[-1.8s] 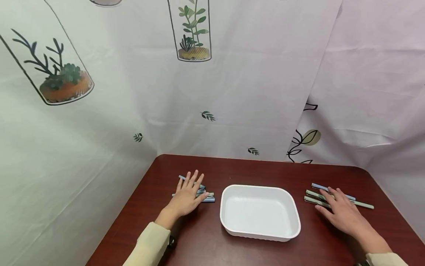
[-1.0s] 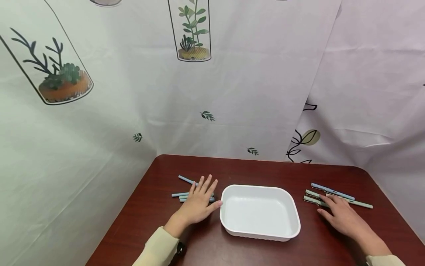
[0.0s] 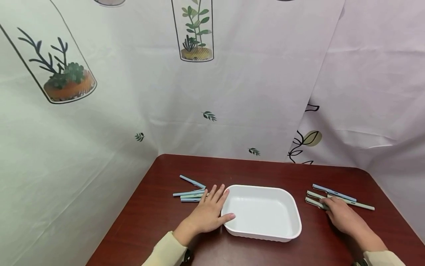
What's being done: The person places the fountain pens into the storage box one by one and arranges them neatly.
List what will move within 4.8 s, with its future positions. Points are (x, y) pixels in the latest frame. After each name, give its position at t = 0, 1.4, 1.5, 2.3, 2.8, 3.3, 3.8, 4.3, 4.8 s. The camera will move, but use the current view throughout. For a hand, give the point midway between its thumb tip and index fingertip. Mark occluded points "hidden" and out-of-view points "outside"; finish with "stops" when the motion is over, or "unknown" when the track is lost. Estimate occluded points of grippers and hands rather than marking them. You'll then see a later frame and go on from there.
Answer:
light green fountain pen: (325, 207) (319, 206) (317, 205) (296, 205) (282, 207) (274, 209) (264, 210) (256, 211) (249, 211)
right hand: (324, 210) (317, 205) (313, 204) (293, 204) (281, 209) (272, 212) (262, 213) (253, 214) (246, 214)

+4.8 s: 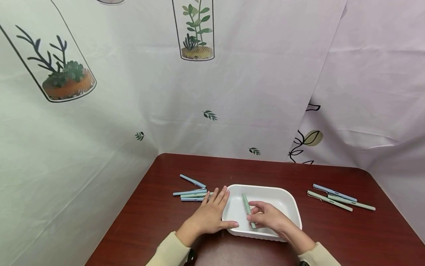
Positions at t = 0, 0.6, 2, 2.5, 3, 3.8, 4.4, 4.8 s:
light green fountain pen: (249, 211) (242, 212) (235, 211) stops
right hand: (246, 214) (239, 215) (236, 217) (246, 214) (262, 208) (298, 204) (319, 205) (326, 205)

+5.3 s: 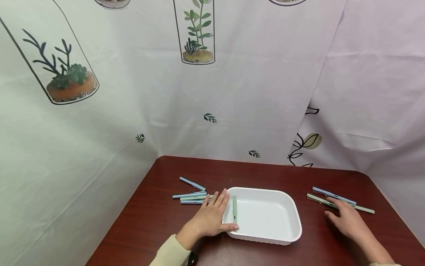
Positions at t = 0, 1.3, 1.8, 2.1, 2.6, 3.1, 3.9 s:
light green fountain pen: (329, 204) (329, 209) (330, 209) (326, 209) (320, 212) (313, 210) (296, 211)
right hand: (328, 207) (327, 210) (326, 210) (322, 210) (316, 212) (311, 209) (295, 211)

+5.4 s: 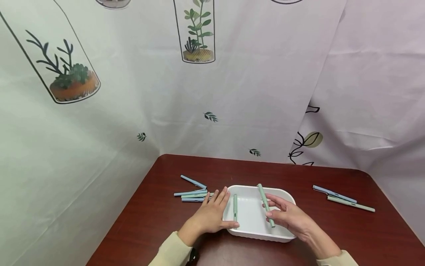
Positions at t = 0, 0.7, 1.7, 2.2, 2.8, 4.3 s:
light green fountain pen: (266, 205) (253, 208) (244, 210) (242, 212) stops
right hand: (264, 207) (250, 208) (241, 214) (239, 215) (242, 215) (297, 202)

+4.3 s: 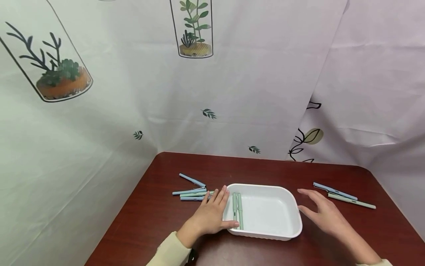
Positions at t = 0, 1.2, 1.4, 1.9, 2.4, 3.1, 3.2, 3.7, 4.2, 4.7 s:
light green fountain pen: (352, 201) (352, 201) (352, 201) (352, 201) (352, 201) (351, 203) (352, 206) (352, 211) (341, 201) (329, 201)
right hand: (297, 201) (338, 204) (343, 205) (351, 207) (354, 206) (356, 207) (357, 209) (355, 213) (344, 204) (329, 206)

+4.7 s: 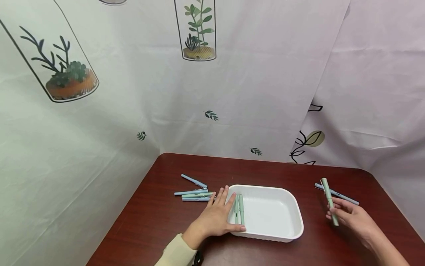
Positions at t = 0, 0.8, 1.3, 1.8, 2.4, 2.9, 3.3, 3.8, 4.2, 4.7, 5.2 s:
light green fountain pen: (330, 202) (307, 202) (295, 203) (286, 205) (276, 207) (266, 208) (259, 210) (252, 212) (250, 213) (247, 213) (246, 213)
right hand: (330, 207) (308, 207) (295, 208) (287, 210) (276, 212) (266, 213) (258, 215) (251, 218) (248, 220) stops

